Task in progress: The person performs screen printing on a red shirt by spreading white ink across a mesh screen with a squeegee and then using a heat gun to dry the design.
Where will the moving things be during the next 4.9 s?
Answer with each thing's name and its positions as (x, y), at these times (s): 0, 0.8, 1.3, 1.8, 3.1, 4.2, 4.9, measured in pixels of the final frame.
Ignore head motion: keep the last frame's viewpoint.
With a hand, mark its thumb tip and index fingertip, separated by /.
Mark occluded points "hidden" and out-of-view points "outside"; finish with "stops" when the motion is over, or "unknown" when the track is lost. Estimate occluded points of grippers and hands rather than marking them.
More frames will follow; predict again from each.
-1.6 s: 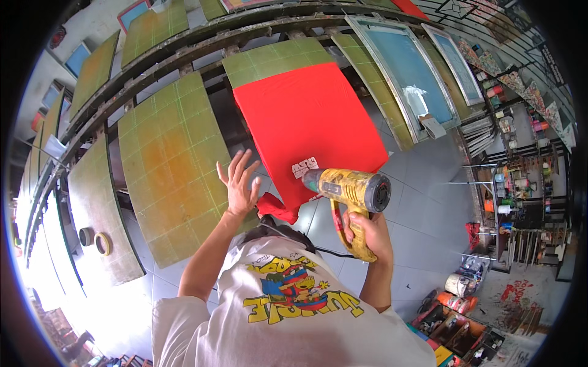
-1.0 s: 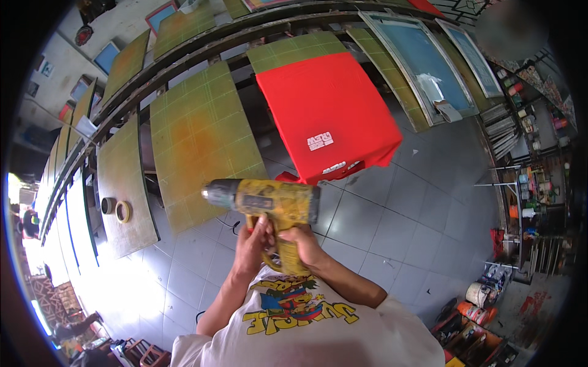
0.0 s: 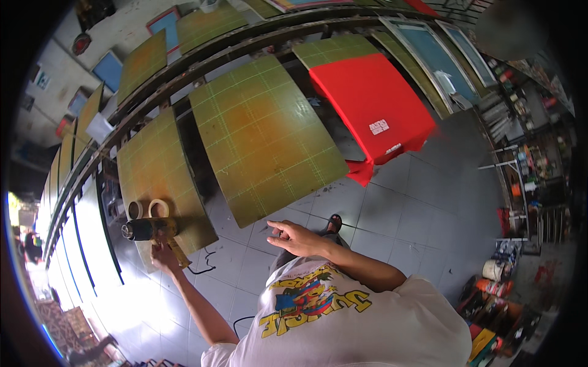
metal-framed mesh screen: (434, 61) (434, 61) (434, 61) (434, 61) (437, 73) (381, 94) (375, 96)
left hand: (160, 232)/(161, 244) (226, 218)/(204, 239) (421, 161)/(421, 155) (440, 106)/(426, 100) (431, 106)/(430, 114) (352, 141)/(356, 162) (349, 150)/(350, 166)
right hand: (269, 241)/(270, 222) (375, 213)/(373, 196) (459, 187)/(457, 179) (485, 138)/(481, 140) (466, 89)/(463, 97) (431, 102)/(428, 107) (430, 107)/(431, 106)

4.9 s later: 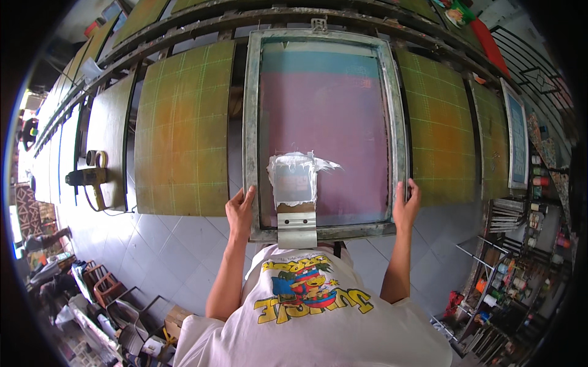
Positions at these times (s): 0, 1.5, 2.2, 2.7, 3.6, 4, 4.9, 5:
metal-handled squeegee: (297, 226) (302, 196) (305, 205) (306, 197) (313, 196) (313, 198) (462, 199) (462, 199)
left hand: (252, 187)/(248, 203) (262, 198)/(251, 184) (262, 199)/(252, 186) (263, 196)/(253, 183) (263, 196)/(253, 183) (264, 200)/(252, 186) (259, 196)/(251, 183) (258, 195)/(250, 184)
right hand: (400, 182)/(409, 180) (300, 205)/(296, 197) (297, 217)/(296, 209) (305, 207)/(297, 198) (307, 209)/(301, 202) (296, 210)/(296, 202) (324, 232)/(349, 205) (385, 206)/(412, 199)

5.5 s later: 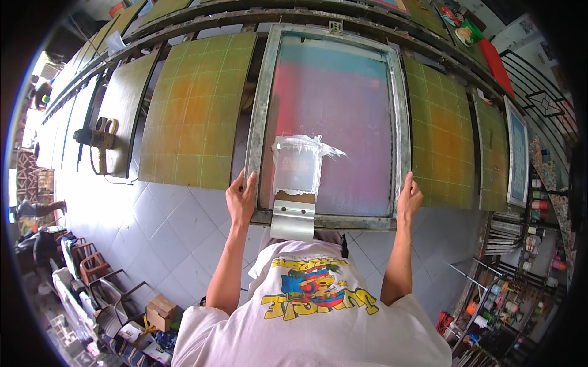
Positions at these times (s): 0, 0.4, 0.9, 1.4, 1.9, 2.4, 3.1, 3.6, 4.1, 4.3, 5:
yellow heat gun: (98, 139) (98, 139) (98, 139) (98, 139) (98, 139) (98, 139) (98, 139) (98, 139) (107, 136) (105, 139) (273, 213)
metal-framed mesh screen: (331, 130) (394, 149) (450, 163) (462, 138) (459, 133) (466, 135) stops
left hand: (254, 173)/(243, 168) (319, 198)/(308, 183) (401, 204)/(387, 187) (440, 182)/(427, 167) (437, 176)/(427, 164) (417, 191)/(413, 186) (269, 273)/(282, 274) (101, 201)/(105, 196) (104, 146)/(104, 151) (100, 148)/(103, 151) (242, 218)/(255, 223)
right hand: (412, 174)/(404, 189) (452, 221)/(441, 224) (483, 228)/(475, 233) (497, 183)/(491, 192) (493, 176)/(489, 183) (488, 167)/(493, 163) (271, 263)/(265, 254) (182, 219)/(190, 212) (182, 180)/(194, 185) (155, 183)/(164, 181) (245, 238)/(251, 225)

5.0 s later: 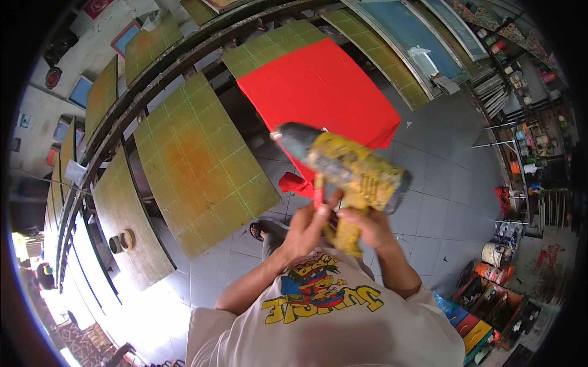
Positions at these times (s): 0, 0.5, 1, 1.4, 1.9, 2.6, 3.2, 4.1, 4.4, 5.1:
yellow heat gun: (349, 172) (372, 140) (338, 129) (334, 128) (333, 128) (335, 129) (345, 124) (351, 125) stops
left hand: (324, 203)/(331, 205) (287, 162)/(281, 155) (299, 158)/(295, 140) (302, 159)/(296, 142) (302, 160)/(293, 141) (303, 160)/(297, 142) (305, 162)/(295, 142) stops
right hand: (341, 213)/(337, 200) (374, 171)/(373, 170) (341, 156)/(341, 152) (338, 153)/(340, 150) (338, 153)/(339, 150) (342, 153)/(342, 148) (348, 148)/(350, 149) (357, 148)/(359, 148) stops

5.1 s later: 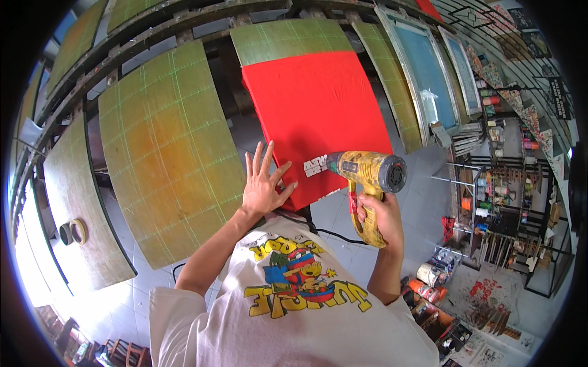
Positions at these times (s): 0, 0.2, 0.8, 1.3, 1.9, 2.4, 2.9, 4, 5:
yellow heat gun: (366, 172) (358, 176) (362, 168) (353, 171) (349, 173) (349, 182) (356, 183) (361, 172) (364, 175)
left hand: (294, 185)/(289, 164) (294, 183)/(287, 161) (293, 184)/(286, 160) (293, 181)/(281, 155) (285, 176)/(269, 150) (275, 172)/(272, 157) (271, 171)/(276, 164) stops
right hand: (361, 197)/(361, 195) (359, 200)/(359, 196) (358, 192)/(358, 189) (352, 198)/(352, 190) (346, 202)/(345, 190) (348, 210)/(347, 202) (353, 211)/(352, 200) (356, 198)/(358, 192) (364, 201)/(363, 196)

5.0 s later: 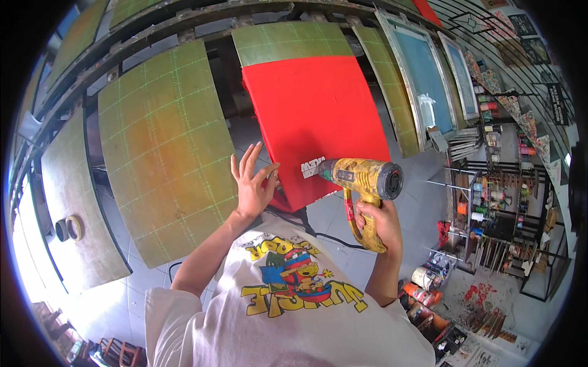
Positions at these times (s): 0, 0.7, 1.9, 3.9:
yellow heat gun: (362, 178) (363, 178) (361, 187) (79, 276)
left hand: (273, 173)/(277, 166) (275, 173)/(279, 167) (268, 167)/(271, 157) (113, 253)/(106, 263)
right hand: (361, 204)/(361, 199) (357, 201)/(357, 195) (350, 202)/(350, 195) outside

